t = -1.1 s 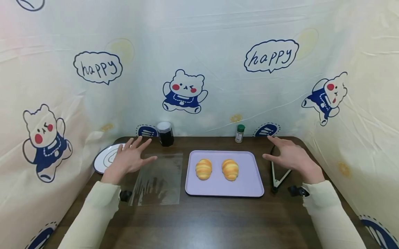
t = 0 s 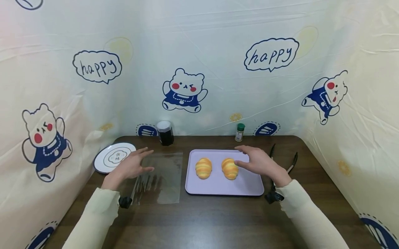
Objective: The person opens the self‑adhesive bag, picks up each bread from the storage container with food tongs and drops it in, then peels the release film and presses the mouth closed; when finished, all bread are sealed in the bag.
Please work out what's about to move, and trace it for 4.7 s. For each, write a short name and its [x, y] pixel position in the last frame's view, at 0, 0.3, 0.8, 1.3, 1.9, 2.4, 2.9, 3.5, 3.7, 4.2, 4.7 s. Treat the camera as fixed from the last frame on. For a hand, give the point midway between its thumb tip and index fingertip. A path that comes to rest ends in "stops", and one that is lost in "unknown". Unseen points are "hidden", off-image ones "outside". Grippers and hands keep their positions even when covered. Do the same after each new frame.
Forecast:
left hand: [147, 160] [146, 162] [146, 166] [146, 167] [145, 169] [145, 171] [144, 172] [143, 176] stops
right hand: [230, 156] [220, 159] [207, 163] [193, 166] [180, 168] [175, 172] [171, 175] [172, 179] stops

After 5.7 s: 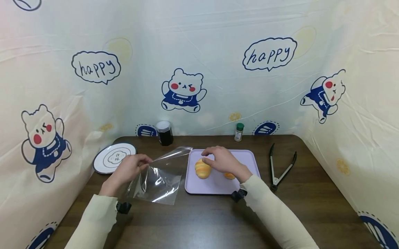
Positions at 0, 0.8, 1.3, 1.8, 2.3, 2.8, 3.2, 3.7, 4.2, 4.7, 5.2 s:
clear plastic self-adhesive bag: [160, 177] [167, 176] [169, 177] [170, 186] [172, 191] [173, 192] [175, 190] [175, 191] [176, 191] [175, 188] [176, 186]
left hand: [143, 164] [156, 161] [156, 161] [162, 161] [183, 165] [184, 168] [182, 169] [183, 170] [184, 171] [183, 168] [182, 167]
right hand: [196, 158] [202, 156] [190, 157] [187, 163] [186, 166] [188, 168] [190, 168] [191, 166] [191, 167] [190, 169] [189, 170]

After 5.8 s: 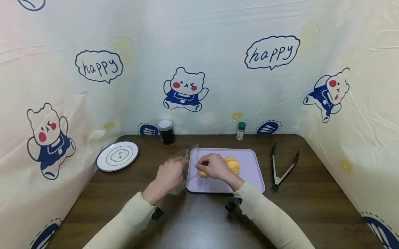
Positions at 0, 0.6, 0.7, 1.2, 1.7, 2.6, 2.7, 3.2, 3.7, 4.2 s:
right hand: [190, 168] [192, 168] [192, 168] [192, 169] [193, 170] [193, 170] [194, 169] [195, 170] [195, 169] [206, 161]

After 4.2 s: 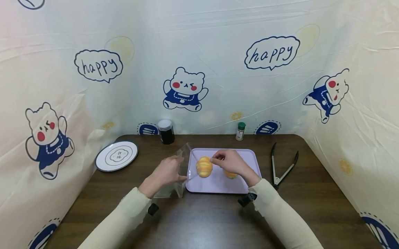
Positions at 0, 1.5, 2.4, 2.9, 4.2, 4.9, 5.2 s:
black and steel food tongs: [281, 168] [281, 168] [282, 164] [281, 159] [247, 160] [227, 167] [225, 168]
right hand: [206, 161] [271, 165] [279, 174] [283, 168] [249, 163] [227, 168] [226, 169]

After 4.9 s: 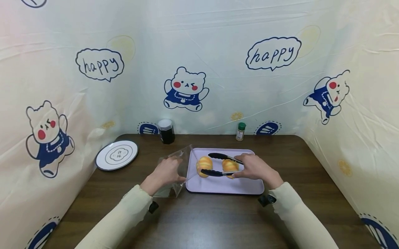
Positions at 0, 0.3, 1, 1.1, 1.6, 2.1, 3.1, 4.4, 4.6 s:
clear plastic self-adhesive bag: [175, 173] [175, 173] [175, 174] [175, 174] [174, 174] [174, 174] [171, 171] stops
black and steel food tongs: [228, 167] [226, 168] [229, 163] [231, 160] [231, 153] [221, 158] [220, 165] [214, 167] [215, 166]
golden striped croissant: [204, 167] [205, 167] [206, 162] [208, 158] [204, 148] [192, 156] [195, 165] stops
right hand: [228, 168] [226, 169] [230, 165] [232, 163] [233, 158] [224, 162] [222, 167] [216, 169] [217, 168]

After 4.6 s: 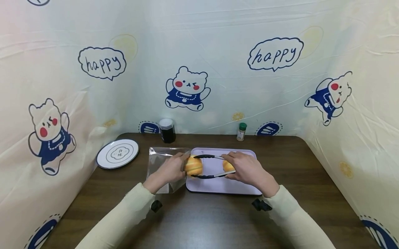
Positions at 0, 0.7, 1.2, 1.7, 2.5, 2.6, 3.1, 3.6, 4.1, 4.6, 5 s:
black and steel food tongs: [216, 166] [214, 165] [215, 167] [212, 168] [210, 170] [210, 171] [212, 173] [211, 169] stops
left hand: [181, 163] [182, 163] [181, 165] [181, 166] [183, 168] [182, 168] [181, 172] [182, 168] stops
right hand: [218, 168] [217, 168] [217, 169] [214, 171] [213, 172] [213, 173] [216, 174] [214, 172] stops

